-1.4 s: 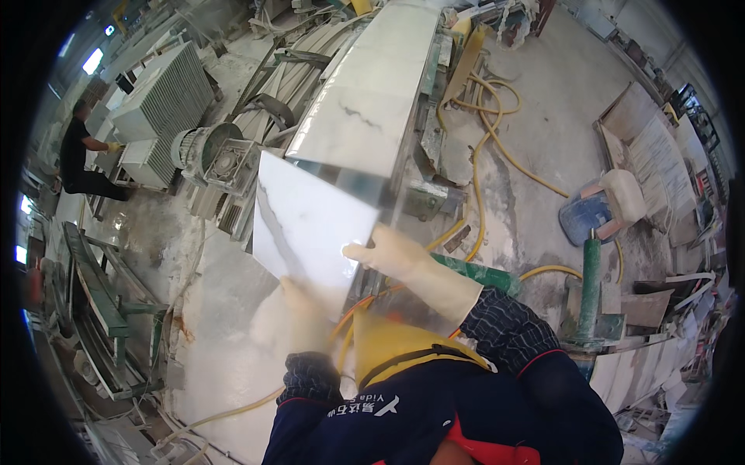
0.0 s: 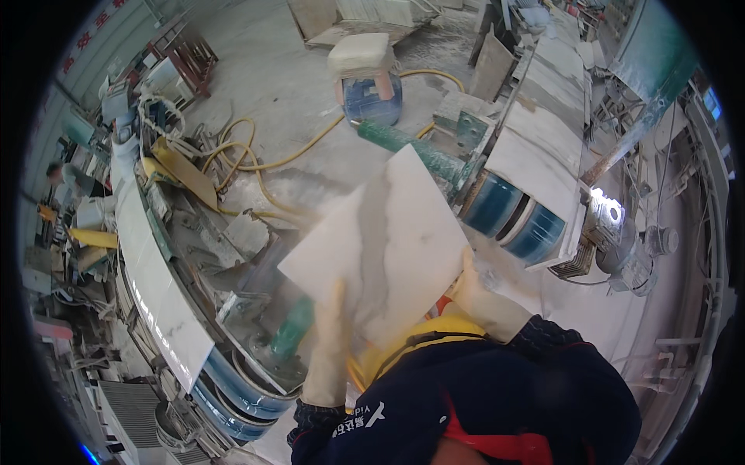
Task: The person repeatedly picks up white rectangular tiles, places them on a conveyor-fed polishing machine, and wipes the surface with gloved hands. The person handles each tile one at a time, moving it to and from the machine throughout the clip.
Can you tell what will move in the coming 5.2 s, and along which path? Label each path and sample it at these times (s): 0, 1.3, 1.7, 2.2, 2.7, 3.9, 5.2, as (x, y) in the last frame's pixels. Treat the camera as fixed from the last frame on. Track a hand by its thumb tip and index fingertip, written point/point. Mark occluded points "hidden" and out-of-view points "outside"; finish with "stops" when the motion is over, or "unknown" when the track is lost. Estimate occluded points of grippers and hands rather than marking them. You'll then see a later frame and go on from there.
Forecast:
white marble tile with broad grey vein: (375, 246) (406, 202) (440, 213) (489, 241) (496, 241) (505, 224) (510, 214)
left hand: (340, 281)/(341, 268) (375, 249)/(372, 236) (397, 236)/(393, 222) (464, 204)/(460, 205) (470, 198)/(469, 204) (452, 217)/(451, 223) (456, 210)/(453, 215)
right hand: (456, 248)/(443, 243) (437, 113)/(464, 88) (523, 145)/(511, 142) (535, 271)/(520, 278) (535, 271)/(523, 276) (537, 269)/(526, 273) (540, 259)/(530, 267)

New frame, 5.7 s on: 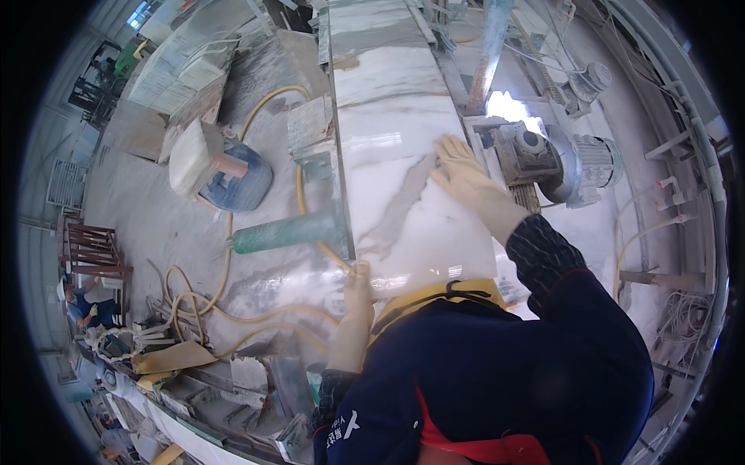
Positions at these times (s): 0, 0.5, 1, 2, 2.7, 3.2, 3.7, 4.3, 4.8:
white marble tile with broad grey vein: (417, 214) (414, 216) (413, 209) (409, 199) (407, 194) (405, 185) (416, 182) (393, 184) (393, 184)
left hand: (361, 261)/(369, 264) (363, 261)/(369, 265) (362, 261)/(370, 264) (358, 253)/(364, 258) (354, 243)/(358, 247) (334, 289)/(334, 285) (359, 409)/(358, 400) (403, 458)/(404, 456) outside
right hand: (437, 173)/(440, 143) (429, 168)/(433, 141) (399, 180)/(403, 149) (394, 171)/(399, 139) (391, 164)/(396, 134) (393, 158)/(397, 128) (401, 143)/(401, 117) (338, 238)/(320, 226) (401, 308)/(403, 305)

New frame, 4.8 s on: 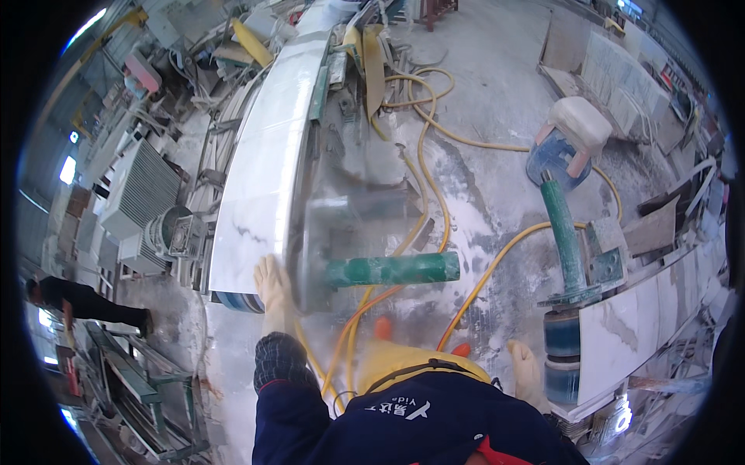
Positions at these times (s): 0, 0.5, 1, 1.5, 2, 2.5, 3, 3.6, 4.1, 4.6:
white marble tile with thin dark vein: (250, 246) (250, 246) (250, 246) (250, 246) (250, 246) (251, 262) (260, 273) (253, 267) (257, 270) (249, 271)
left hand: (282, 268)/(269, 254) (301, 208)/(286, 195) (302, 260)/(294, 242) (232, 289)/(219, 281) (235, 238)/(225, 229) (226, 300)/(216, 288) (247, 306)/(245, 309) (249, 307)/(252, 312) (253, 310)/(255, 315) (261, 311)/(266, 315)
right hand: (516, 346)/(509, 345) (468, 342)/(464, 346) (460, 317)/(459, 322) (442, 309)/(443, 312) (474, 346)/(474, 355) (446, 311)/(446, 313) (441, 312)/(443, 313) (448, 328)/(450, 335) (414, 283)/(413, 284) (281, 240)/(286, 234)

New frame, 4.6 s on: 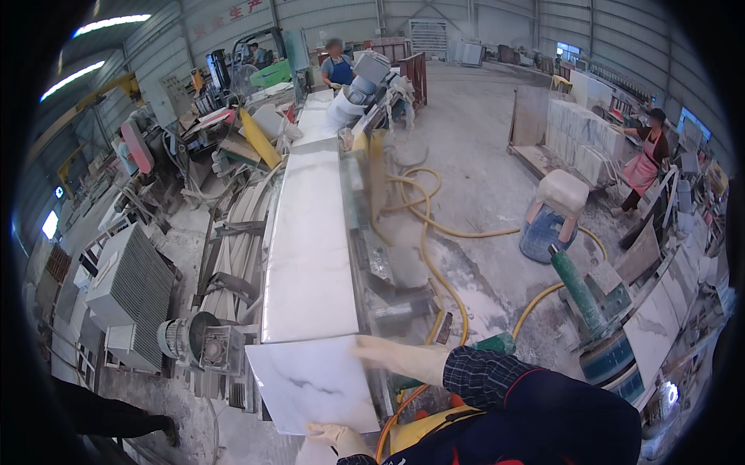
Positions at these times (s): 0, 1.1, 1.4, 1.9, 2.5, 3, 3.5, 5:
white marble tile with thin dark vein: (312, 386) (433, 406) (544, 354) (614, 363) (610, 378) (609, 378) (612, 373) (613, 369)
left hand: (307, 424)/(309, 427) (375, 373)/(370, 372) (462, 345)/(451, 347) (577, 323)/(567, 333) (600, 337)/(592, 343) (595, 338)/(586, 344) (597, 335)/(590, 329) (561, 367)/(557, 378)
right hand: (347, 351)/(343, 344) (455, 404)/(436, 388) (530, 379)/(523, 369) (599, 416)/(591, 416) (597, 427)/(589, 429) (599, 424)/(591, 425) (622, 396)/(634, 392) (627, 348)/(639, 341)

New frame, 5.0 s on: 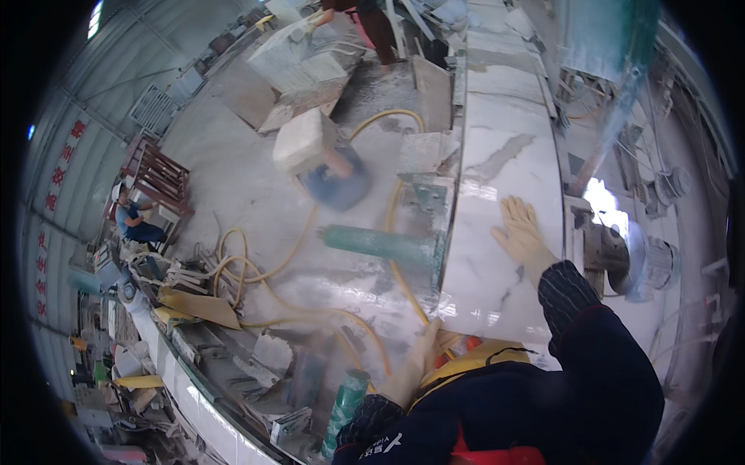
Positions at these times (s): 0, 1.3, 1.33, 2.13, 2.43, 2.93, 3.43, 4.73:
white marble tile with thin dark vein: (498, 270) (497, 270) (496, 268) (498, 264) (500, 265) (498, 260) (496, 253) (504, 241)
left hand: (439, 319)/(451, 322) (405, 359)/(409, 353) (398, 362)/(403, 356) (381, 396)/(389, 398) (384, 405)/(392, 405) (386, 402)/(392, 406) (386, 404)/(390, 406) (384, 399)/(391, 399)
right hand: (496, 230)/(505, 201) (503, 233)/(508, 215) (503, 232)/(508, 214) (509, 218)/(511, 216) (510, 216)/(512, 212) (511, 214)/(512, 210) (512, 213)/(512, 205) (512, 195)/(514, 194)

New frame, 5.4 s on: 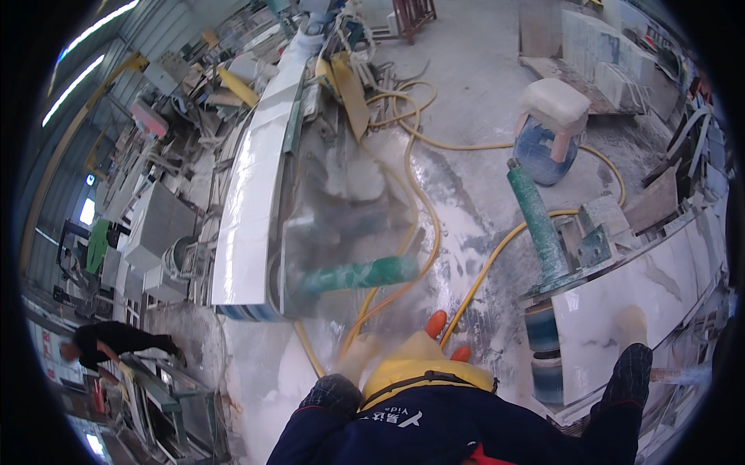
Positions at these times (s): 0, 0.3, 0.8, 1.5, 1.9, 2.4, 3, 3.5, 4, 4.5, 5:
white marble tile with thin dark vein: (600, 331) (610, 321) (624, 317) stops
plain white marble tile: (240, 273) (240, 273) (245, 270) (246, 270) (246, 271) (259, 274) (246, 287) (315, 269) (511, 320) (527, 359) (535, 357)
left hand: (374, 335)/(376, 337) (325, 347)/(330, 347) (245, 297)/(234, 292) (256, 296)/(247, 287) (256, 297)/(248, 289) (262, 319)/(267, 321) (254, 320)/(265, 310) (291, 281)/(292, 280) (458, 266)/(461, 272) (523, 298)/(521, 304) (539, 301)/(531, 300)
right hand: (621, 322)/(622, 322) (629, 316)/(636, 310) (502, 309)/(506, 301) (344, 260)/(348, 256) (278, 252)/(281, 254) (283, 258)/(291, 261) (267, 300)/(285, 303) (351, 321)/(350, 317) (493, 393)/(485, 383) (488, 415)/(480, 400) (491, 410)/(481, 392)

